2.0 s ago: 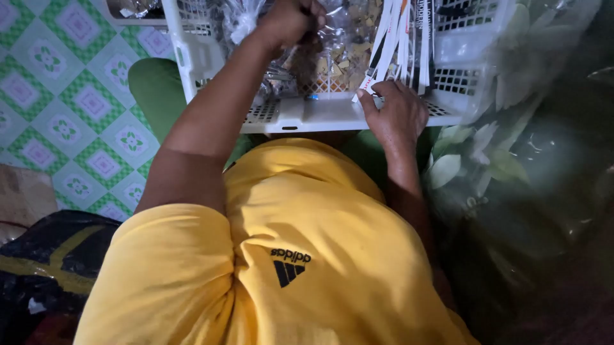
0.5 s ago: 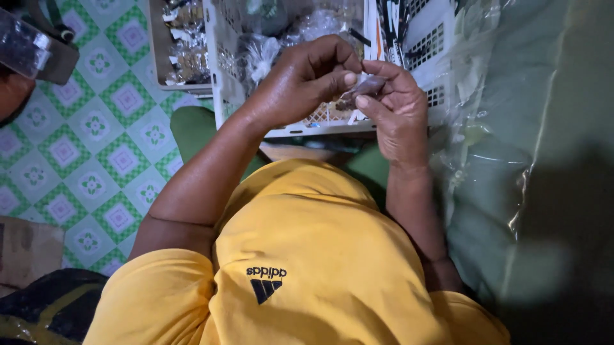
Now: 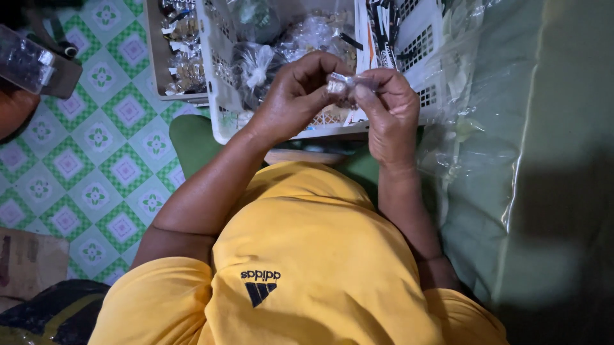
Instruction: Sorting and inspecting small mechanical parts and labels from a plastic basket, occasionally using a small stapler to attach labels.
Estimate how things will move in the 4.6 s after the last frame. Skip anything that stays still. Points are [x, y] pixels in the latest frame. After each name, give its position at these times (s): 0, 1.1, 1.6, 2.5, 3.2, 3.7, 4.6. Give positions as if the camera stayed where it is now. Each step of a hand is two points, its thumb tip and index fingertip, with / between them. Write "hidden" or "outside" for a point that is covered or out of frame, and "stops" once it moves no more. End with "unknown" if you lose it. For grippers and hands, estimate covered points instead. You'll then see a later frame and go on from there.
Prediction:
small clear plastic packet of brown pieces: [345, 84] [349, 99] [341, 122] [330, 158] [324, 149] [317, 117] [327, 119]
left hand: [339, 96]/[349, 77] [339, 96]/[339, 101] [358, 127]/[381, 126] [323, 152]/[328, 151] [322, 149]/[323, 149] [312, 118]/[310, 117] [321, 117]/[316, 114]
right hand: [359, 93]/[364, 79] [364, 108]/[364, 107] [404, 116]/[407, 112] [324, 147]/[327, 143] [318, 129]/[320, 132] [317, 124]/[320, 119] [328, 120]/[335, 118]

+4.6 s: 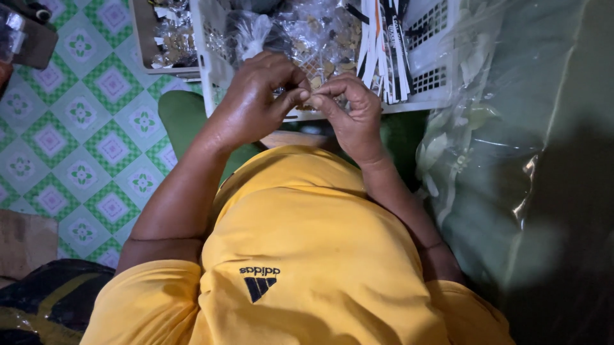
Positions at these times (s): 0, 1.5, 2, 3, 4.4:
small clear plastic packet of brown pieces: [311, 100] [263, 59] [266, 68] [267, 68] hidden
left hand: [305, 97]/[299, 94] [255, 47]/[249, 54] [260, 73]/[255, 74] [253, 73]/[253, 68] [282, 108]/[283, 93]
right hand: [313, 100]/[319, 98] [349, 53]/[348, 54] [394, 45]/[408, 43] [401, 37]/[397, 29] [294, 64]/[301, 62]

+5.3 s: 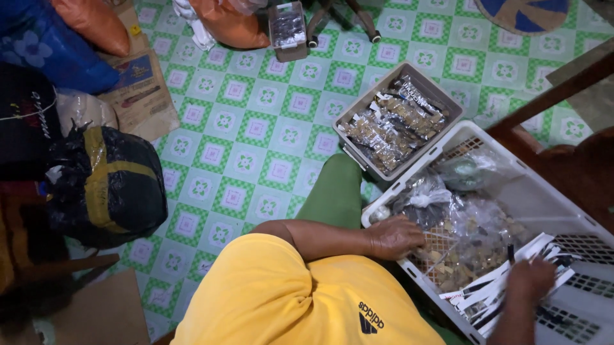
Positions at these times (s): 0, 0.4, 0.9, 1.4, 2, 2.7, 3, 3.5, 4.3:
small clear plastic packet of brown pieces: hidden hidden hidden hidden [443, 248] [457, 250] [508, 293] [504, 296] [517, 299]
long white paper label strip: hidden hidden hidden [548, 279] [597, 283] [610, 295] [598, 295] [585, 287] [584, 278]
left hand: [411, 248]/[420, 247] [413, 251]/[418, 248] [414, 250]/[417, 248] [416, 249]/[417, 247] [438, 246]/[439, 245] [458, 235]/[454, 234] [506, 280]/[502, 281] [511, 293]/[505, 285] [510, 290]/[501, 287]
right hand: [529, 262]/[535, 262] [509, 302]/[521, 316] [509, 311]/[516, 319] [525, 310]/[524, 321] [546, 306]/[552, 304] [598, 308]/[587, 290] [600, 300]/[611, 302] [577, 289]/[608, 292] [578, 299]/[586, 280]

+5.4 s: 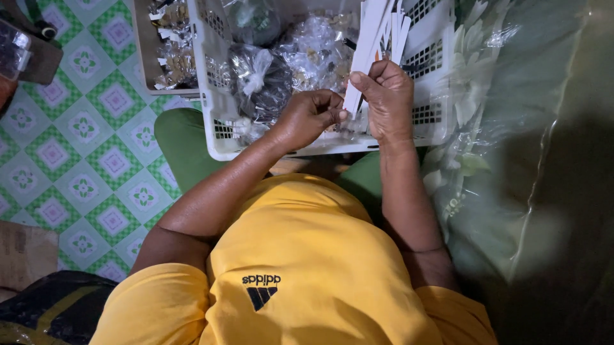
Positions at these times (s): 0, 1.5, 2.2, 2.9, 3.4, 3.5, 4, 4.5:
small clear plastic packet of brown pieces: [352, 121] [339, 128] [344, 118] [334, 108] [334, 109] [333, 109] stops
long white paper label strip: [366, 48] [369, 58] [352, 58] [342, 55] [339, 56] [338, 57] [334, 57] [329, 59]
left hand: [342, 117]/[335, 119] [332, 120]/[337, 110] [337, 110]/[328, 115] [332, 98]/[318, 110] [331, 98]/[324, 104] [331, 98]/[323, 104] [325, 96]/[318, 102] [325, 103]/[316, 104]
right hand: [355, 79]/[371, 81] [353, 88]/[361, 75] [344, 81]/[356, 75] [341, 100]/[343, 89] [341, 98]/[343, 93] [341, 100]/[343, 93] [338, 101]/[340, 97] [335, 98]/[336, 99]

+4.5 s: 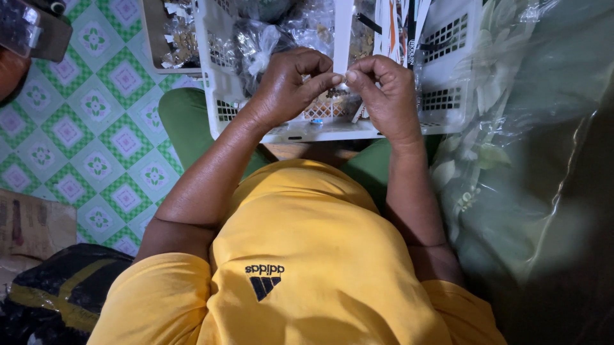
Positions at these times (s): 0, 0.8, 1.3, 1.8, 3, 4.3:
small clear plastic packet of brown pieces: [340, 89] [334, 86] [335, 84] [343, 84] [351, 87] [350, 76]
long white paper label strip: [342, 32] [336, 28] [328, 28] [338, 41] [356, 41] [355, 5]
left hand: [337, 81]/[326, 83] [334, 71]/[327, 78] [333, 73]/[332, 74] [338, 73]/[335, 77] [299, 97]/[303, 92] [280, 48]/[292, 27]
right hand: [348, 77]/[349, 77] [345, 83]/[347, 74] [346, 82]/[350, 72] [350, 84]/[356, 75] [363, 84]/[366, 75] [361, 72]/[367, 68]

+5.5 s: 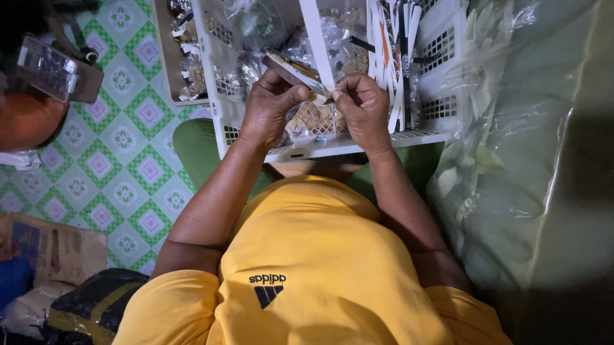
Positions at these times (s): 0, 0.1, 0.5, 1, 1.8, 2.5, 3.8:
small clear plastic packet of brown pieces: [324, 105] [325, 106] [326, 106] [325, 98] [333, 102] [331, 87] [369, 90]
long white paper label strip: [316, 36] [315, 37] [311, 38] [295, 38] [300, 41] [291, 39] [373, 61]
left hand: [309, 91]/[296, 86] [313, 93]/[299, 88] [318, 98]/[304, 92] [312, 90]/[301, 76] [309, 94]/[300, 84] [304, 88]/[299, 81] [262, 109]/[264, 104]
right hand: [336, 94]/[337, 93] [335, 95]/[337, 93] [337, 95]/[338, 92] [335, 96]/[335, 89] [317, 106]/[329, 92] [329, 96]/[334, 71] [372, 85]/[378, 76]

